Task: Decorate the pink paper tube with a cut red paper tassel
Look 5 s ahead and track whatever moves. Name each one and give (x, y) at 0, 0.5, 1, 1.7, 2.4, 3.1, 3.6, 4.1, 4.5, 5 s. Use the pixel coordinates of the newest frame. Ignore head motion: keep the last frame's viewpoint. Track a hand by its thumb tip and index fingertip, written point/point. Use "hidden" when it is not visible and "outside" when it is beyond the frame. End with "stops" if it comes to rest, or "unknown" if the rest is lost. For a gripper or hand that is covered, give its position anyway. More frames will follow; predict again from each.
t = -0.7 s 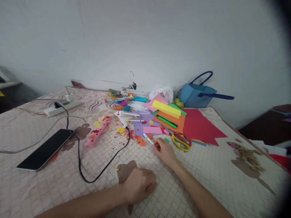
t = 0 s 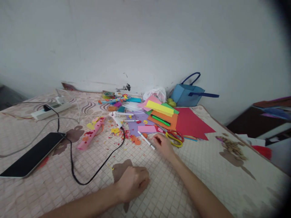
red paper strip: hidden hidden hidden hidden (164, 128) (163, 127) (164, 126) (169, 122) (143, 142) (140, 150)
left hand: (145, 180)/(141, 185) (143, 176)/(139, 183) (143, 178)/(139, 183) (144, 178)/(139, 184) (143, 180)/(140, 186) (143, 181)/(140, 186) (143, 181)/(140, 186) (145, 178)/(138, 180) (140, 148)/(142, 149) (140, 149)/(138, 145)
right hand: (154, 138)/(153, 140) (180, 128)/(179, 130) (171, 138)/(172, 134) (169, 126)/(169, 123) (167, 128)/(167, 128) (165, 128)/(166, 129) (168, 124)/(168, 125) (178, 119)/(177, 120) (150, 140)/(150, 141) (144, 150)/(145, 142)

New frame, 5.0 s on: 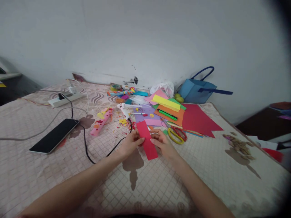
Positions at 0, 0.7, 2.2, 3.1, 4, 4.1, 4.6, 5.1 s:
scissors with yellow and red handles: (175, 133) (175, 133) (175, 133) (174, 132) (162, 132) (161, 132) (160, 133) (171, 129)
left hand: (147, 138)/(145, 135) (146, 141)/(145, 137) (146, 140)/(140, 130) (146, 141)/(146, 139) (145, 138)/(144, 128) (145, 139)/(144, 129) (147, 144)/(145, 133) (145, 146)/(147, 136)
right hand: (151, 140)/(152, 133) (148, 141)/(148, 136) (148, 140)/(148, 130) (172, 134)/(177, 130) (155, 136)/(157, 136) (153, 137)/(156, 137) (151, 139)/(155, 138) (168, 131)/(170, 129)

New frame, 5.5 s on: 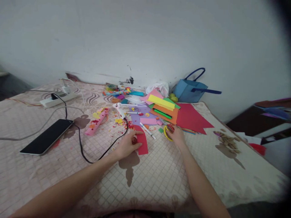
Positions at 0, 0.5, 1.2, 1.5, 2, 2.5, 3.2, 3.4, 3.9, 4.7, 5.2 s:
red paper strip: (141, 140) (141, 137) (141, 136) (141, 137) (142, 137) (141, 137) (141, 135) (141, 135) (139, 137) (138, 138) (139, 133)
left hand: (141, 144)/(143, 134) (141, 140)/(141, 130) (141, 138)/(140, 128) (142, 138)/(140, 128) (141, 138)/(139, 131) (141, 137)/(137, 127) (139, 135)/(137, 134) (140, 135)/(138, 135) (141, 137)/(138, 135) (141, 138)/(141, 129) (140, 136)/(140, 124)
right hand: (167, 130)/(169, 127) (168, 130)/(171, 127) (168, 131)/(171, 129) (163, 128)/(162, 128) (145, 138)/(147, 134) (145, 137)/(146, 132) (144, 137)/(145, 136) (144, 137)/(145, 137) (144, 137)/(145, 138) (168, 132)/(174, 130) (165, 132)/(165, 131)

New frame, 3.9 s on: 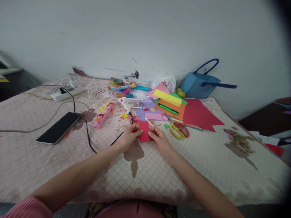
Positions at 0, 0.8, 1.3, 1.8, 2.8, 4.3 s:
scissors with yellow and red handles: (177, 128) (175, 127) (173, 123) (171, 129) (168, 143) (167, 145)
left hand: (145, 131)/(143, 130) (146, 133)/(145, 124) (145, 131)/(145, 119) (145, 130)/(145, 118) (147, 137)/(150, 123) (148, 137)/(150, 124)
right hand: (148, 132)/(150, 133) (173, 128)/(180, 126) (171, 128)/(170, 127) unknown

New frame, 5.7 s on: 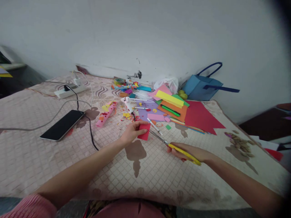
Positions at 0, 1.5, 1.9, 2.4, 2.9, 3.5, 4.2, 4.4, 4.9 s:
scissors with yellow and red handles: (171, 146) (172, 145) (171, 145) (172, 145) (170, 144) (171, 144) (169, 117) (169, 115) (158, 124)
red paper strip: (144, 131) (149, 136) (149, 136) (149, 137) (150, 138) (149, 138) (143, 123) (142, 122) (145, 122)
left hand: (149, 131)/(148, 124) (148, 141)/(155, 128) (148, 141)/(155, 128) (149, 142)/(156, 129) (149, 143)/(157, 131) (149, 142)/(155, 129) (146, 126)/(146, 121) (142, 121)/(144, 120) (147, 130)/(150, 125)
right hand: (169, 151)/(170, 155) (170, 149)/(171, 153) (170, 151)/(173, 154) (170, 151)/(175, 155) (169, 151)/(174, 154) (169, 150)/(173, 152) (161, 120)/(165, 119) (165, 114)/(169, 114) (149, 126)/(153, 127)

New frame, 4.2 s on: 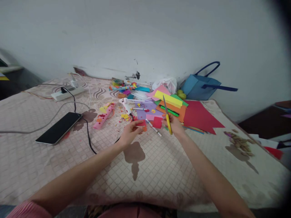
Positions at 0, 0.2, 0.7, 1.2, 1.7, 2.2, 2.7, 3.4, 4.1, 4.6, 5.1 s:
scissors with yellow and red handles: (167, 117) (168, 115) (157, 125) (167, 120) (170, 118) (173, 118) (160, 124) (158, 126) (149, 135) (147, 137) (147, 137)
red paper strip: (141, 124) (141, 124) (143, 123) (146, 126) (152, 111) (150, 118) (148, 129) (145, 128) (131, 118) stops
small red paper offcut: (157, 122) (157, 122) (157, 122) (157, 122) (162, 120) (162, 118) (150, 114) stops
left hand: (144, 128)/(144, 122) (140, 122)/(142, 122) (145, 131)/(149, 126) (145, 127)/(148, 122) (159, 121)/(159, 118) (161, 121)/(160, 117) (149, 124)/(144, 128) (143, 123)/(140, 126) (128, 114)/(123, 117) stops
right hand: (160, 121)/(164, 120) (163, 114)/(168, 114) (148, 127)/(151, 128) (162, 120)/(165, 119) (166, 119)/(168, 118) (167, 118)/(171, 117) (150, 128)/(154, 127) (150, 127)/(152, 129) (146, 139)/(141, 139) (143, 144)/(140, 143) (145, 141)/(140, 141)

